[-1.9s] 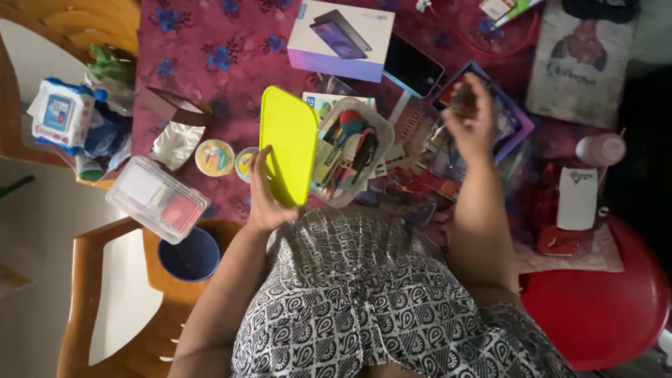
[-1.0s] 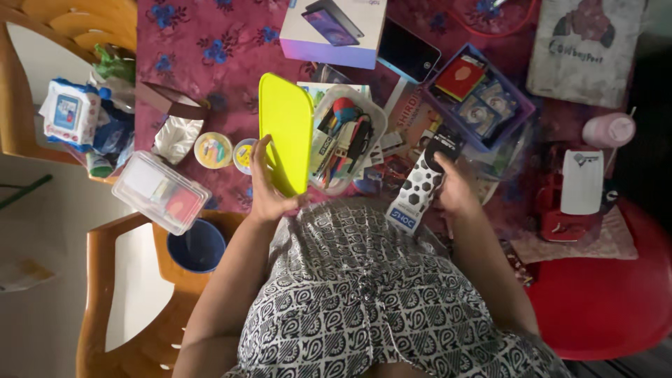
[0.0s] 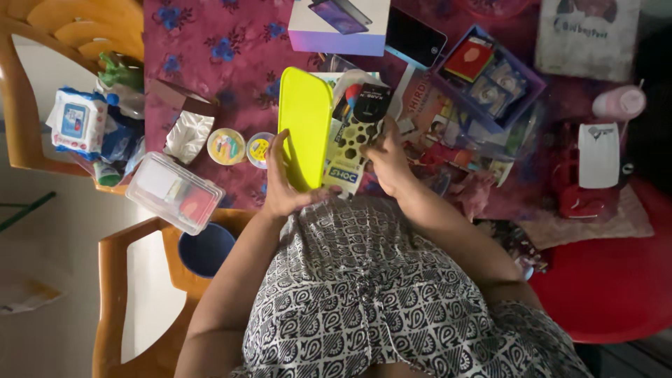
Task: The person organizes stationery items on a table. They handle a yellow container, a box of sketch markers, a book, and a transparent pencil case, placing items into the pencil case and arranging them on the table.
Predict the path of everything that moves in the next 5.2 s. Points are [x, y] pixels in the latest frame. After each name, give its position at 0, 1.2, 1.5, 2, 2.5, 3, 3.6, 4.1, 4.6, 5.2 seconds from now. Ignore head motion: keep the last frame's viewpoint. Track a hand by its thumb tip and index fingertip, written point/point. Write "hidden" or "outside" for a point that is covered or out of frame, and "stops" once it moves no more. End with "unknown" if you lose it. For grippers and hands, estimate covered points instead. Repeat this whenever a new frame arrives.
yellow-green plastic lid: [304, 129] [357, 115] [359, 115] [362, 121] [363, 121] [357, 130] [358, 134] [354, 128] [359, 129] [316, 104]
long black-and-white football-pattern DOMS box: [355, 141] [422, 113] [416, 119] stops
left hand: [326, 196]/[283, 133] [368, 172]/[328, 110] [369, 171]/[328, 110] [368, 182]/[335, 115] [367, 180]/[340, 114] [327, 154]/[316, 127] [313, 147]/[315, 132] [313, 139]/[314, 124] [317, 133]/[321, 131] [272, 133]/[288, 129]
right hand: [361, 149]/[378, 112] [428, 119]/[434, 103] [433, 110]/[442, 94] [400, 92]/[401, 85] [407, 95]/[407, 92] [400, 98]/[399, 92] [401, 102]/[400, 95] [395, 97]/[396, 87] [374, 113]/[404, 99] [398, 83]/[396, 78]

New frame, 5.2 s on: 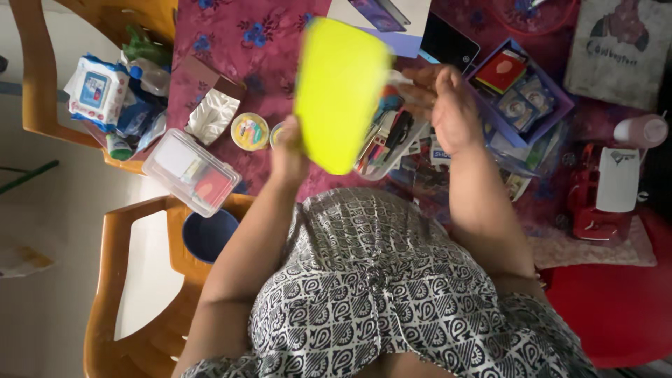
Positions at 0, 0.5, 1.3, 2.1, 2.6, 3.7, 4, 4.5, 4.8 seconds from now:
yellow-green plastic lid: [340, 94] [285, 113] [344, 124] [383, 131] [374, 133] [353, 169] [269, 188] [248, 187] [157, 184]
clear plastic container of stationery: [386, 131] [386, 131] [386, 131] hidden hidden [364, 169] [283, 187] [259, 186] [170, 185]
small white DOMS packet: hidden [340, 146] [451, 118] hidden hidden hidden [432, 139] stops
DOMS book with colourful cartoon cover: [359, 105] [359, 105] [359, 105] [359, 105] [359, 105] [359, 105] [359, 105] [359, 105] [359, 120]
left hand: [292, 118]/[308, 117] [261, 134]/[282, 122] [291, 136]/[299, 133] [327, 132]/[326, 120] [325, 134]/[321, 129] [335, 187]/[337, 149] [271, 212]/[295, 193] [239, 216]/[255, 189] [160, 213]/[167, 185]
right hand: [431, 81]/[426, 77] [344, 156]/[349, 117] [466, 112]/[469, 108] [425, 106]/[427, 106] [411, 114]/[417, 114] [394, 117]/[384, 93] [326, 223]/[316, 144] [316, 208]/[310, 156] [363, 154]/[384, 127]

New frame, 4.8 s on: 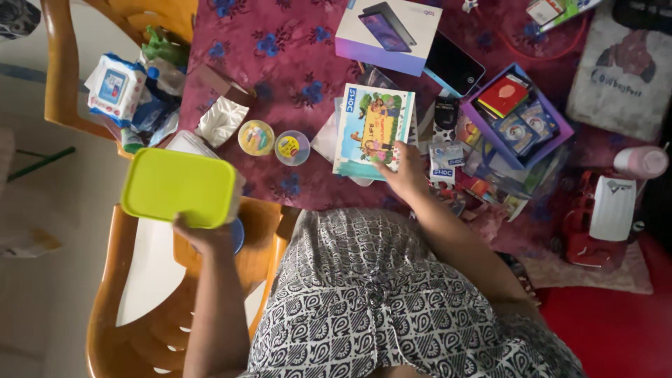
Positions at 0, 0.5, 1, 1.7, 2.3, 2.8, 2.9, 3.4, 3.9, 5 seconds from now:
yellow-green plastic lid: [178, 188] [179, 180] [227, 198] stops
clear plastic container of stationery: [189, 189] [190, 181] [241, 199] stops
DOMS book with colourful cartoon cover: [374, 132] [372, 132] [373, 134] [407, 134] [455, 156] stops
transparent pencil case with blue trim and straps: [514, 161] [514, 161] [514, 161] [511, 157] [539, 152] [518, 160] [521, 158] [491, 171] [477, 156] [430, 168]
open purple box of cards: [518, 116] [518, 116] [518, 116] [518, 116] [534, 106] [594, 130] stops
left hand: [175, 214]/[183, 187] [161, 203]/[168, 193] [304, 170]/[298, 146] [357, 174]/[351, 146] [352, 173]/[344, 145] [351, 171]/[343, 145] [358, 165]/[349, 141] [417, 171]/[415, 142] [380, 175]/[384, 154] [418, 168]/[409, 108]
right hand: [375, 165]/[396, 140] [387, 162]/[411, 154] [391, 161]/[407, 157] [474, 182]/[488, 167] [522, 161]/[525, 150] [563, 170]/[570, 160] [580, 173]/[585, 165] [578, 165]/[575, 147] [371, 226]/[386, 172] [446, 196]/[447, 161]

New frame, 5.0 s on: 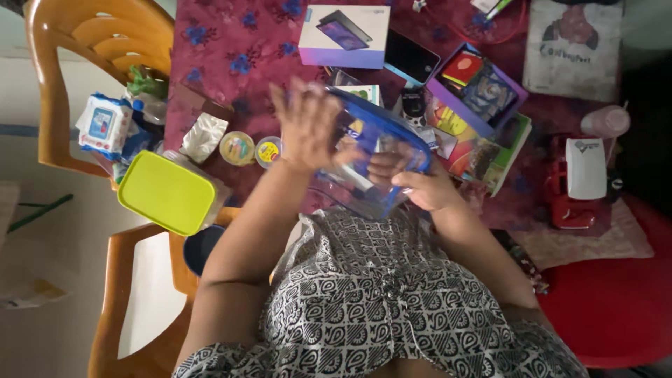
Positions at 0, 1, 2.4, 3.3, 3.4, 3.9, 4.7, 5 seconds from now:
transparent pencil case with blue trim and straps: [370, 152] [325, 93] [401, 156] [358, 154] [365, 165] [334, 166] [320, 178] [347, 181]
left hand: [362, 155]/[334, 96] [281, 119]/[277, 103] [363, 184]/[363, 157] [313, 199]/[327, 183] [306, 191]/[309, 176] [352, 191]/[362, 180] [335, 194]/[332, 192] [353, 211]/[357, 208]
right hand: [397, 181]/[393, 147] [359, 186]/[361, 169] [378, 162]/[381, 152] [426, 144]/[436, 135] [436, 150]/[437, 149] [388, 192]/[386, 188] [392, 189]/[388, 179] [381, 202]/[378, 181]

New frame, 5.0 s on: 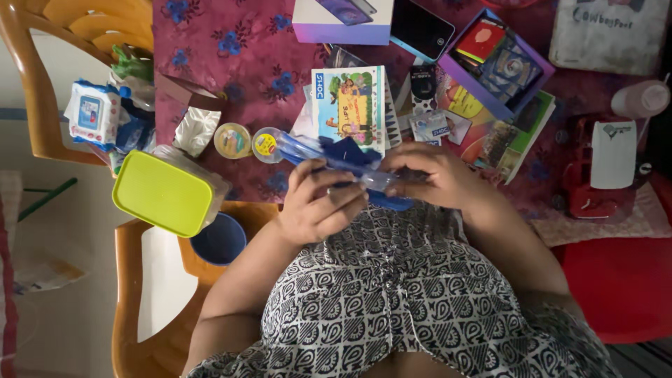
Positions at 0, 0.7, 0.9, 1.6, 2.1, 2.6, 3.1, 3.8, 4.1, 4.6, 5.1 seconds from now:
transparent pencil case with blue trim and straps: [352, 171] [359, 162] [358, 155] [360, 143] [363, 138] [388, 127] [384, 143] [395, 156] [404, 149] [366, 179] [346, 186]
left hand: [359, 202]/[362, 200] [305, 162]/[299, 160] [307, 153]/[296, 150] [372, 165]/[373, 150] [367, 162]/[371, 152] [312, 138]/[308, 130] [359, 153]/[354, 148] [323, 149]/[314, 143] [326, 148]/[318, 141] [340, 209]/[332, 142] [294, 164]/[290, 154]
right hand: [388, 191]/[385, 168] [414, 170]/[409, 148] [390, 181]/[397, 142] [392, 161]/[390, 139] [398, 158]/[395, 135] [430, 150]/[429, 138] [401, 161]/[400, 150] [440, 157]/[451, 157] [461, 146]/[478, 142] [396, 201]/[394, 191] [388, 220]/[384, 213]

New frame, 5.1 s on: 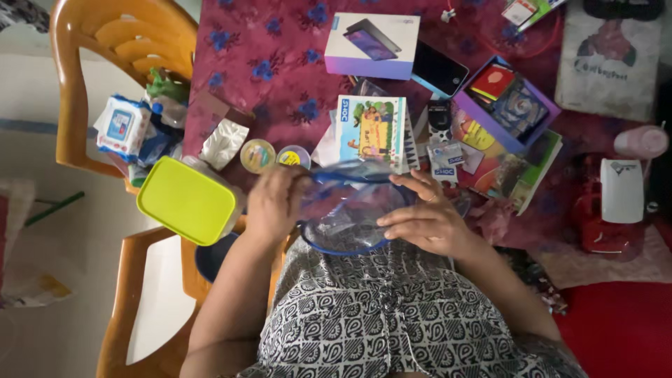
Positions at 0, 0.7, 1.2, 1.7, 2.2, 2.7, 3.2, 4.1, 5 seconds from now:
DOMS book with colourful cartoon cover: [371, 134] [371, 134] [371, 134] [371, 134] [371, 134] [371, 134] [378, 133] [422, 147] [423, 171]
transparent pencil case with blue trim and straps: [352, 207] [339, 183] [356, 158] [365, 163] [374, 166] [351, 182] [310, 195] [338, 177] [361, 148]
left hand: [305, 183]/[302, 174] [362, 202]/[350, 186] [388, 233]/[402, 214] [394, 235]/[412, 218] [386, 245]/[408, 229] [319, 183]/[313, 159] [279, 200]/[266, 177] [314, 184]/[296, 160] [383, 176]/[384, 146]
right hand: [390, 241]/[387, 234] [371, 216]/[363, 199] [347, 184]/[342, 168] [344, 187]/[338, 175] [349, 185]/[345, 174] [393, 184]/[379, 182] [401, 171]/[408, 177] [454, 149]/[461, 136] [451, 167]/[459, 152]

